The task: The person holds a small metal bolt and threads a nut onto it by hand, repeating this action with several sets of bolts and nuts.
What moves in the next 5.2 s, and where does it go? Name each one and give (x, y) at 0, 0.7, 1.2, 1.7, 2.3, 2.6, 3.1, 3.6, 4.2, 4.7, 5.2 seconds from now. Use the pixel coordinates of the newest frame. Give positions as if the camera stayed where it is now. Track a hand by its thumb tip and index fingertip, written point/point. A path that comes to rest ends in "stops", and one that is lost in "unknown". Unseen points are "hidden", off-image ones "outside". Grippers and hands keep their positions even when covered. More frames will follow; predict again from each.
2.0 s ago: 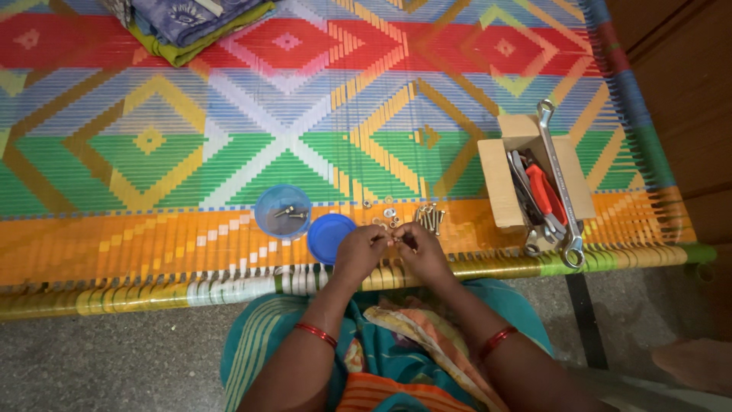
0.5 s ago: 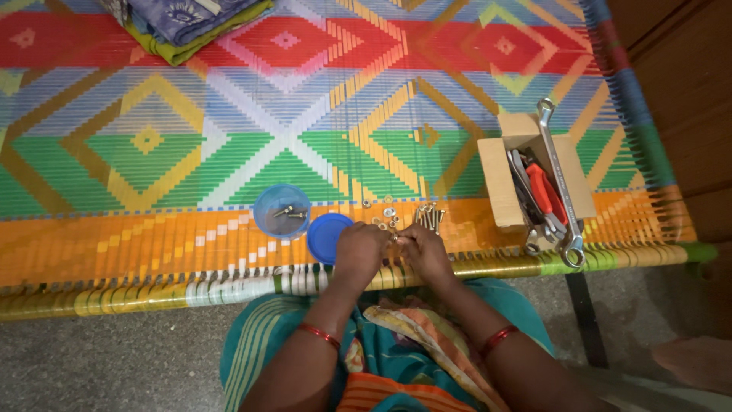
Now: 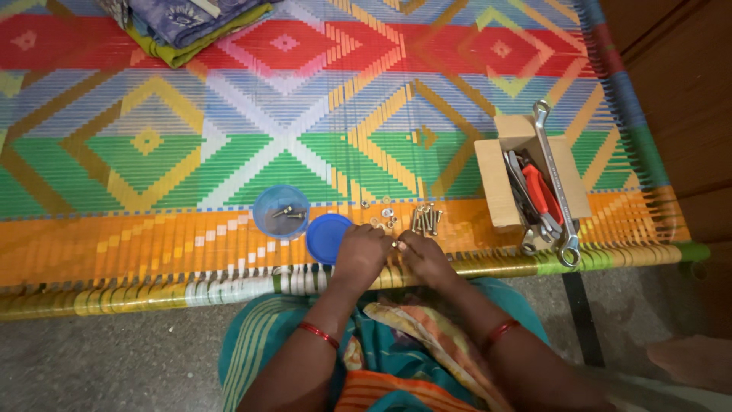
metal bolt with fitted nut: (392, 244) (320, 204) hidden hidden hidden hidden hidden hidden hidden hidden hidden
long metal bolt: hidden hidden hidden hidden hidden (411, 221) (413, 260) (405, 291) (396, 294) (398, 297) (400, 300)
beige floral cloth: (426, 334) (426, 334) (426, 332) (443, 322) (432, 339) (435, 337) (450, 340) (441, 358) stops
left hand: (383, 249)/(391, 245) (314, 215)/(318, 217) (278, 223)/(281, 226) (286, 221)/(289, 222) (411, 245)/(406, 231) (412, 234)/(405, 229) (398, 262)/(395, 253) (395, 294)/(389, 286) (393, 293)/(391, 291) (399, 316)/(402, 305) (388, 295)/(387, 295)
right hand: (400, 246)/(402, 248) (397, 272)/(402, 265) (408, 306)/(406, 287) (443, 259)/(444, 242) (418, 260)/(424, 267) (413, 277)/(418, 256) (440, 260)/(439, 237) (430, 290)/(419, 269) (404, 303)/(402, 298) (412, 287)/(406, 296) (397, 306)/(396, 302)

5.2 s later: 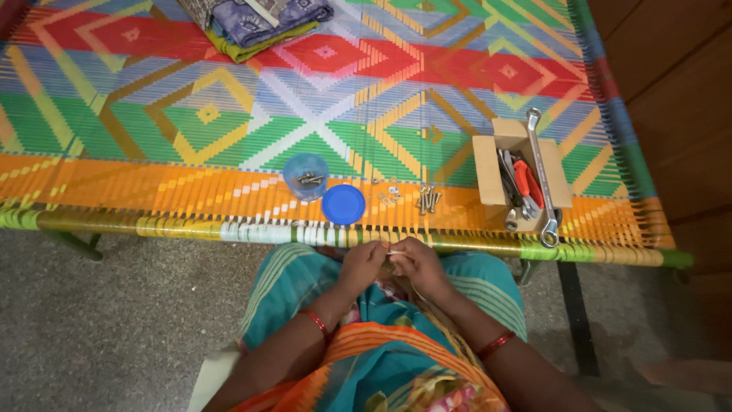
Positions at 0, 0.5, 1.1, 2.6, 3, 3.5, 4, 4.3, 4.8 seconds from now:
long metal bolt: (396, 253) (395, 249) (394, 247) (372, 197) (381, 205) stops
beige floral cloth: (423, 299) (423, 297) (420, 296) (410, 269) stops
small silver washer: hidden hidden hidden (394, 189) (403, 200) (394, 204) (395, 204) (393, 204) (391, 209)
left hand: (386, 245)/(385, 250) (391, 252)/(392, 240) (379, 235)/(376, 236) (358, 199)/(364, 207) (368, 205)/(370, 208) stops
right hand: (392, 256)/(392, 255) (403, 249)/(402, 251) (400, 251)/(398, 252) (399, 189)/(402, 188) (408, 203)/(405, 197) (399, 208)/(394, 200) (398, 206)/(393, 199) (396, 206)/(391, 198) (388, 211)/(382, 206)

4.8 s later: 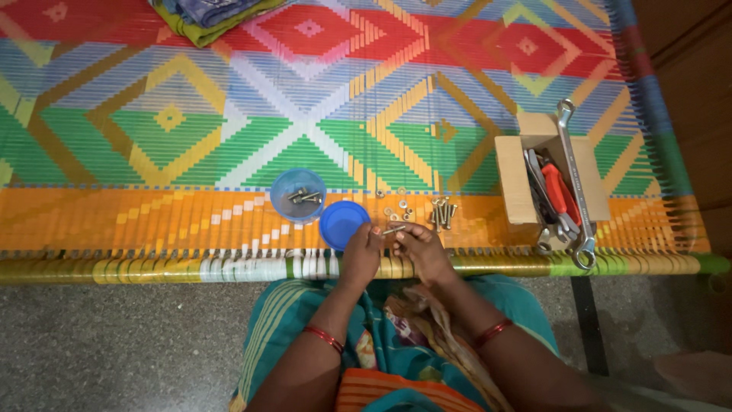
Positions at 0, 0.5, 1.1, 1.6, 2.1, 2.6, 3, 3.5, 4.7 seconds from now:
small silver washer: (400, 230) (383, 234) hidden hidden hidden hidden hidden hidden hidden
small silver washer: (403, 204) (403, 204) (405, 212) (407, 220) (401, 224) (403, 228) (401, 230) (395, 233) (386, 236)
right hand: (397, 234)/(390, 226) (384, 245)/(383, 240) (403, 205)/(408, 205) (412, 221)/(409, 213) (407, 227)/(400, 218) (407, 228)/(398, 219) (403, 232)/(397, 221) (397, 238)/(391, 224) (395, 240)/(390, 228)

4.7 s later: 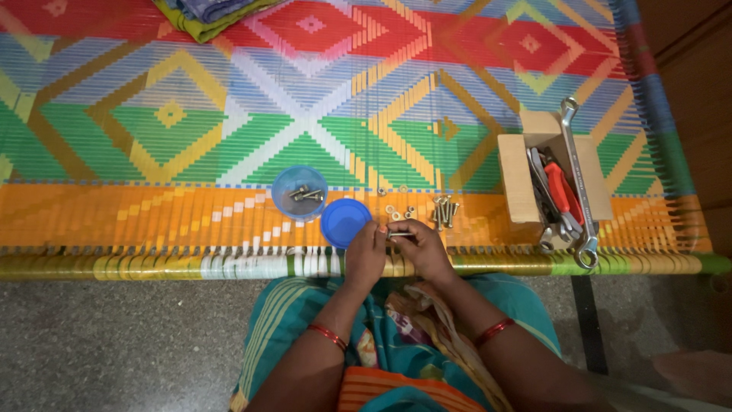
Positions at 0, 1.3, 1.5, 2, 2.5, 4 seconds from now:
small metal hex nut: (411, 209) (411, 209) (411, 209) hidden hidden (417, 231)
left hand: (383, 228)/(379, 228) (395, 238)/(390, 225) (391, 237)/(389, 225) (382, 234)/(382, 225) (385, 236)/(384, 227) (388, 237)/(390, 229)
right hand: (397, 238)/(391, 227) (404, 234)/(403, 228) (404, 233)/(402, 226) (419, 232)/(405, 212) (414, 228)/(408, 223) (432, 216)/(418, 223)

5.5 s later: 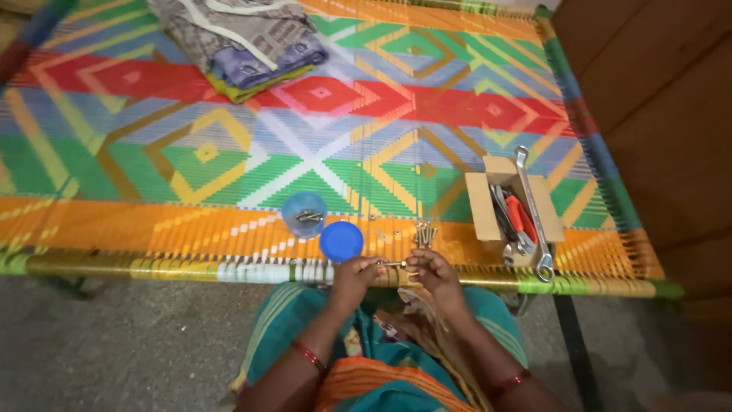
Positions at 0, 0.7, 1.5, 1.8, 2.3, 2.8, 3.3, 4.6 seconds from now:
small metal hex nut: (404, 263) (407, 269) (411, 276) (409, 272) (406, 272) (406, 271) (403, 269) (399, 270)
right hand: (420, 273)/(417, 257) (415, 285)/(413, 272) (419, 280)/(415, 270) (421, 283)/(419, 267) (416, 286)/(415, 282) (417, 286)/(412, 272) (420, 285)/(416, 279) (413, 287)/(406, 280)

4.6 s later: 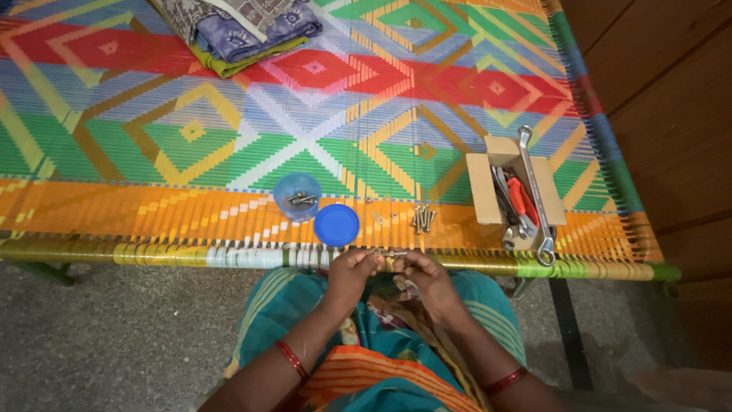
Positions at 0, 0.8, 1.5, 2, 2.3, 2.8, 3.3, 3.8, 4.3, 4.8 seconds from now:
long metal bolt: (392, 253) (392, 253) (393, 256) (392, 252) (393, 253) (393, 255) (400, 267) stops
left hand: (377, 256)/(380, 256) (375, 254)/(380, 254) (376, 256)/(381, 257) (376, 256)/(380, 253) (376, 257)/(380, 253) (377, 259)/(381, 257) (385, 265)/(386, 271) (377, 258)/(383, 268) (376, 260)/(380, 250) (383, 264)/(383, 266)

